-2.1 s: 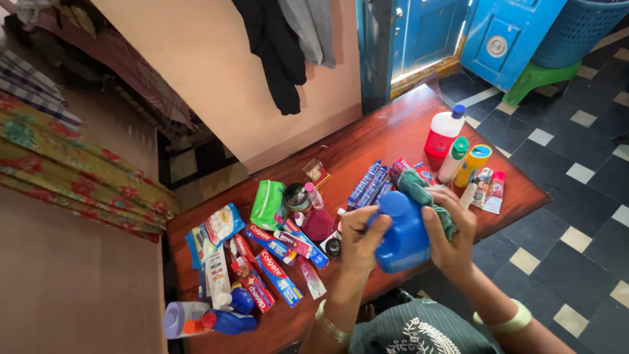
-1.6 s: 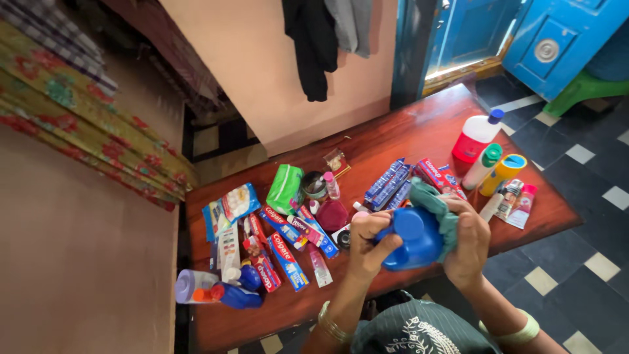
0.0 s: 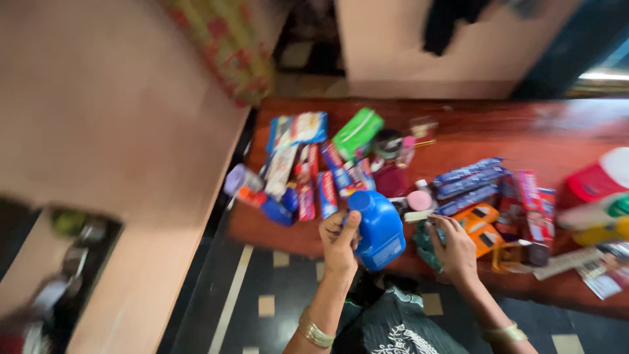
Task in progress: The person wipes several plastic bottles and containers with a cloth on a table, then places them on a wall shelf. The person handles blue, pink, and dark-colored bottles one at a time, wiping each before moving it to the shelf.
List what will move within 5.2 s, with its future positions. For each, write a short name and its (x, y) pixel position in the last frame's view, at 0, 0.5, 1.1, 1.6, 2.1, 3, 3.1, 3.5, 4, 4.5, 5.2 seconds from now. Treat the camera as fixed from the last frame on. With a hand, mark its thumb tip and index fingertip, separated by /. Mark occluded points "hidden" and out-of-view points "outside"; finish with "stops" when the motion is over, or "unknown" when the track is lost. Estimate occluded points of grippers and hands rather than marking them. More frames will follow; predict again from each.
blue plastic jug: (376, 231) (244, 275) outside outside outside outside outside outside outside outside hidden
teal cloth: (428, 244) (440, 239) stops
left hand: (354, 215)/(355, 231) (233, 277)/(243, 288) outside outside outside outside outside outside outside outside (231, 281)/(224, 248)
right hand: (426, 228)/(430, 218) (265, 307)/(272, 244) outside outside outside outside outside outside outside (108, 325)/(115, 313) (260, 307)/(266, 296)

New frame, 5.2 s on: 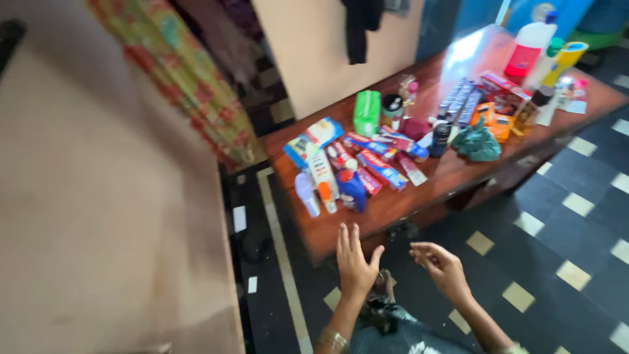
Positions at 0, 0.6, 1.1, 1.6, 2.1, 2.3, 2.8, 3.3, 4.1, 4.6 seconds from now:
teal cloth: (477, 143) (477, 143) (475, 137) (492, 130) (567, 109) (575, 104) (583, 70) (539, 39) (540, 14) (519, 28)
pink Lizol bottle with blue cap: (528, 49) (528, 49) (528, 49) (528, 49) (532, 49) (530, 49) (513, 31) (520, 78) (520, 50) (501, 53)
left hand: (381, 248)/(354, 224) (371, 160)/(349, 143) (447, 104)/(438, 88) (546, 43)/(538, 26) (535, 49)/(536, 27) (539, 46)/(530, 31) (524, 20)/(511, 13) (536, 59)/(535, 43) (541, 43)/(526, 33) (528, 47)/(511, 32)
right hand: (419, 256)/(414, 245) (443, 181)/(441, 174) (468, 144)/(463, 129) (507, 130)/(501, 116) (582, 86)/(575, 84) (592, 77)/(581, 78) (623, 33)/(600, 38) (547, 19)/(550, 4) outside (521, 25)/(529, 5)

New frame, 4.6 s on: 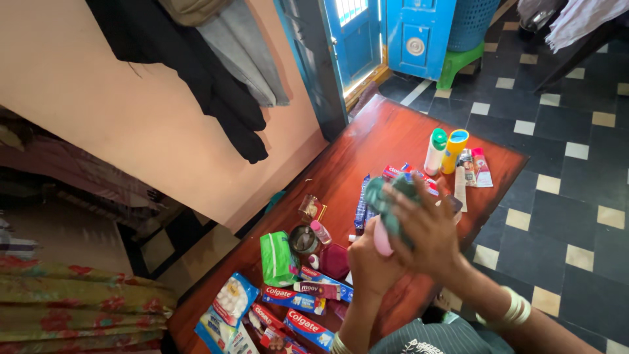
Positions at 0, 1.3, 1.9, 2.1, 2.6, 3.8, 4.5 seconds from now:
teal cloth: (391, 203) (407, 213) (418, 219) (415, 220) (415, 223) (395, 220) (390, 229)
pink Lizol bottle with blue cap: (383, 236) (392, 204) (386, 202) (383, 201) (372, 203) (371, 212) (370, 210)
left hand: (410, 241)/(385, 214) (373, 192)/(383, 188) (357, 187)/(377, 179) (350, 187)/(373, 177) (339, 191)/(348, 183) (342, 194)/(373, 190) (345, 208)/(375, 183)
right hand: (391, 226)/(389, 205) (417, 237)/(407, 228) (422, 236)/(420, 226) (417, 237)/(416, 232) (404, 232)/(406, 218) (382, 216)/(379, 203) (389, 263)/(378, 247)

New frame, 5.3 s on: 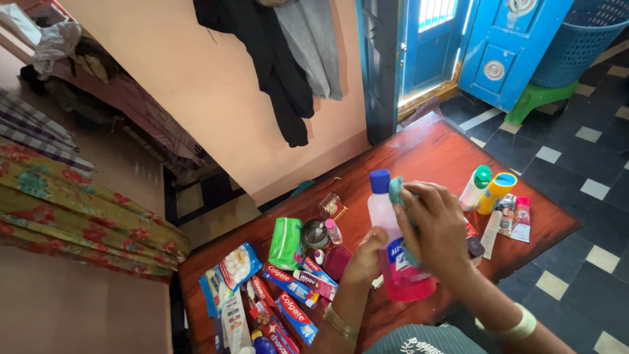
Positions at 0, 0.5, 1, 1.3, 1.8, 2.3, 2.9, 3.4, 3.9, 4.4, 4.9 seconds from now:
teal cloth: (401, 208) (408, 217) (409, 232) (407, 244) (417, 250) (411, 286) (414, 306) (393, 216) (422, 242) (388, 235) (373, 238)
pink Lizol bottle with blue cap: (397, 239) (392, 237) (384, 226) (380, 218) (375, 222) (390, 237) (429, 258) (384, 248) (393, 271) (390, 264) (355, 233)
left hand: (381, 229)/(403, 211) (379, 217)/(394, 206) (363, 215)/(399, 199) (356, 210)/(396, 200) (340, 206)/(374, 180) (419, 238)/(381, 204) (444, 270)/(424, 231) (368, 236)/(389, 228) (397, 257)/(405, 245) (374, 236)/(387, 232) (332, 217)/(362, 202)
right hand: (398, 211)/(401, 193) (414, 207)/(411, 193) (404, 251)/(404, 236) (388, 273)/(380, 258) (421, 224)/(411, 217) (427, 233)/(406, 229) (425, 245)/(412, 233) (383, 233)/(387, 208) (380, 229)/(377, 221) (368, 218)/(373, 204) (373, 266)/(368, 245)

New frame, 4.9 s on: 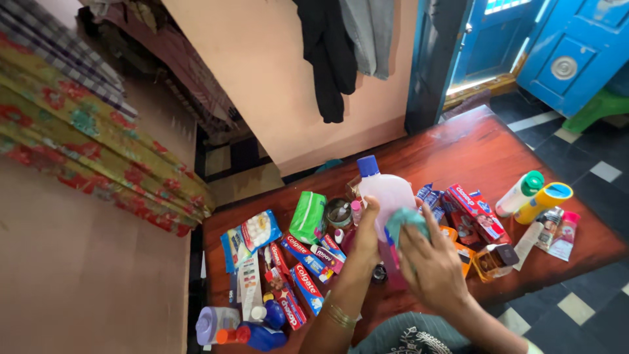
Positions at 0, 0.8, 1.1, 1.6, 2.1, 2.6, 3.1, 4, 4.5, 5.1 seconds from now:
teal cloth: (407, 226) (429, 242) (444, 228) (472, 185) (459, 291) (468, 245) (435, 284) (431, 328) (431, 328) hidden
pink Lizol bottle with blue cap: (387, 218) (392, 212) (406, 219) (432, 228) (437, 231) (501, 290) (440, 230) (410, 264) (374, 283) outside
left hand: (368, 198)/(400, 188) (384, 200)/(402, 182) (403, 200)/(425, 188) (449, 229)/(447, 211) (452, 233)/(455, 199) (521, 320)/(501, 254) (457, 237)/(443, 200) (422, 252)/(418, 237) (350, 298)/(353, 280) outside
right hand: (402, 254)/(400, 232) (405, 270)/(403, 253) (428, 254)/(430, 238) (447, 220)/(465, 193) (470, 242)/(451, 237) (493, 285)/(488, 254) (444, 249)/(426, 241) (403, 300)/(411, 261) (377, 325)/(376, 294) outside

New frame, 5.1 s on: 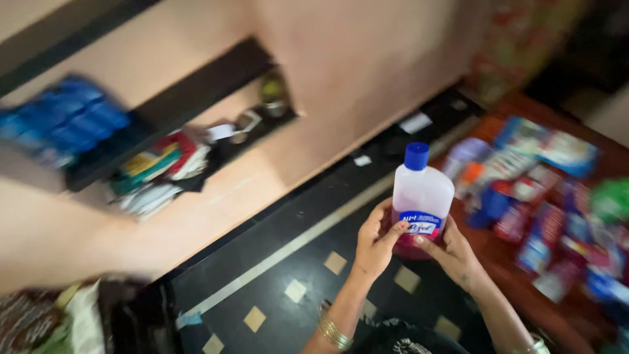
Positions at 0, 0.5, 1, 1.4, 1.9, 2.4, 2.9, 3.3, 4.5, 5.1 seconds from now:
pink Lizol bottle with blue cap: (420, 205) (204, 190) (109, 173) (56, 178) (27, 159) (29, 161) (37, 160) (39, 162) hidden hidden
left hand: (405, 221)/(401, 199) (198, 205)/(181, 190) (121, 164)/(89, 173) (81, 171)/(48, 186) (51, 156)/(17, 166) (53, 160)/(14, 171) (62, 161)/(28, 173) (65, 163)/(32, 175) (379, 241)/(380, 203) (535, 311)/(561, 299)
right hand: (417, 238)/(425, 212) (216, 214)/(224, 194) (145, 185)/(133, 167) (116, 172)/(110, 168) (99, 157)/(93, 151) (95, 168)/(95, 158) (89, 171)/(91, 166) (98, 182)/(96, 172) (337, 213)/(345, 208) (532, 269)/(546, 267)

